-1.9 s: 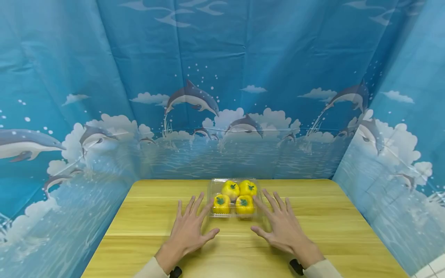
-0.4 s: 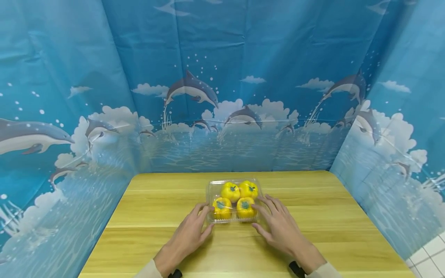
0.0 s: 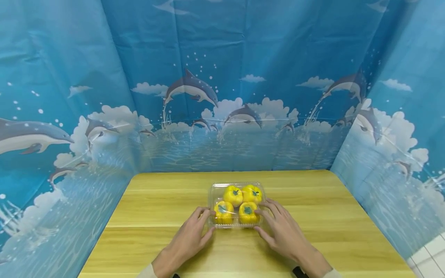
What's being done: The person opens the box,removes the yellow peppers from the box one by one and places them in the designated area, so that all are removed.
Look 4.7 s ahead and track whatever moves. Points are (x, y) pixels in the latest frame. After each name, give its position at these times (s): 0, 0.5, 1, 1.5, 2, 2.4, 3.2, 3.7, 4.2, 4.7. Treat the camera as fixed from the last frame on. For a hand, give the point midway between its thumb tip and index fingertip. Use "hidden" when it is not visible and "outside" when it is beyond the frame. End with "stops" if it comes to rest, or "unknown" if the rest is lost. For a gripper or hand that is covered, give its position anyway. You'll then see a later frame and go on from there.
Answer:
clear plastic clamshell box: (237, 205) (239, 211) (241, 215) stops
yellow bell pepper: (252, 195) (255, 199) (257, 203) stops
yellow bell pepper: (233, 195) (235, 201) (237, 205) stops
left hand: (223, 221) (224, 227) (224, 232) (223, 226) (221, 231) (221, 234) (222, 238) stops
right hand: (262, 220) (266, 226) (268, 228) (262, 226) (243, 225) (230, 225) (219, 235) (219, 237) (223, 239) (223, 235)

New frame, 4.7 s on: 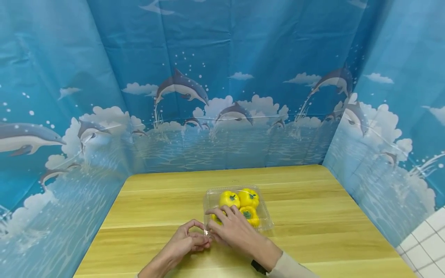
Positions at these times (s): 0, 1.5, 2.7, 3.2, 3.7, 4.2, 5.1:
clear plastic clamshell box: (236, 211) (231, 211) (230, 212) (231, 209) (232, 206) (234, 202) (234, 206)
left hand: (214, 235) (208, 221) (207, 222) (208, 224) (208, 224) stops
right hand: (216, 231) (248, 218) (260, 201) (262, 182) (265, 180) (265, 179) (261, 189)

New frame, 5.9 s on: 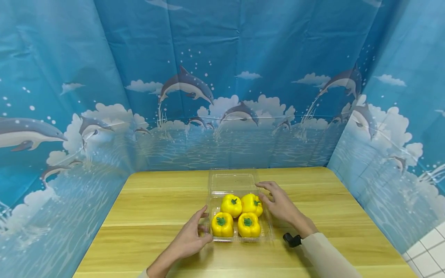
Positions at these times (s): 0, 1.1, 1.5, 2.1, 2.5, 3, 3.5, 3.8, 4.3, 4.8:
yellow bell pepper: (252, 205) (252, 205) (251, 203) (251, 201) (252, 201) (253, 197) (255, 194) (258, 192) (263, 187) (269, 185)
left hand: (218, 221) (225, 216) stops
right hand: (264, 189) (252, 200) (252, 201) (253, 198) (253, 196) (255, 193) (256, 189) (258, 187) (263, 182) (271, 179)

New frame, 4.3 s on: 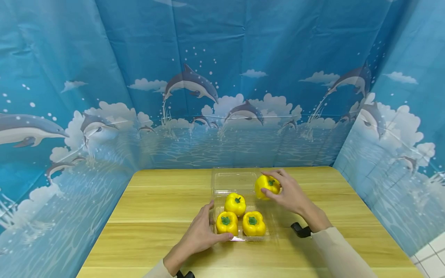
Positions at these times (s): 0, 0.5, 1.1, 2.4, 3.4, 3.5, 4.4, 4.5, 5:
yellow bell pepper: (268, 187) (274, 185) (279, 187) (281, 196) stops
right hand: (268, 181) (276, 179) (281, 181) (281, 190) (279, 189) (278, 188) (261, 191) (258, 192) (246, 196)

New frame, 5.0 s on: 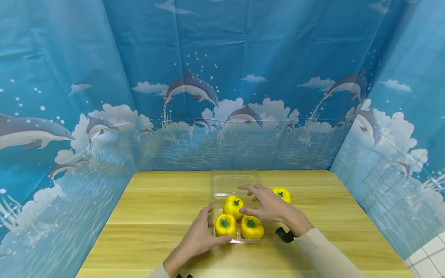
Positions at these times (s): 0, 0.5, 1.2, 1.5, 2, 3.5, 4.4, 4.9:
yellow bell pepper: (234, 207) (234, 207) (234, 206) (234, 206) (236, 205) (243, 200) (254, 195) (260, 193)
right hand: (245, 199) (238, 202) (235, 203) (236, 203) (238, 202) (244, 198) (255, 192) (262, 190)

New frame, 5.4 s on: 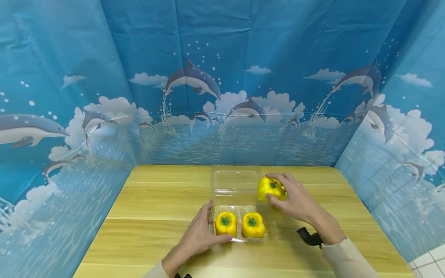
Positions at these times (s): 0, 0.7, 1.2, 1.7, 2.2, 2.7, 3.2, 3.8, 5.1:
yellow bell pepper: (270, 189) (279, 186) (288, 184) (297, 181) (304, 182) (306, 187) (306, 192) (305, 198) (304, 201)
right hand: (273, 185) (283, 182) (292, 179) (301, 176) (308, 176) (310, 181) (309, 188) (308, 194) (307, 195)

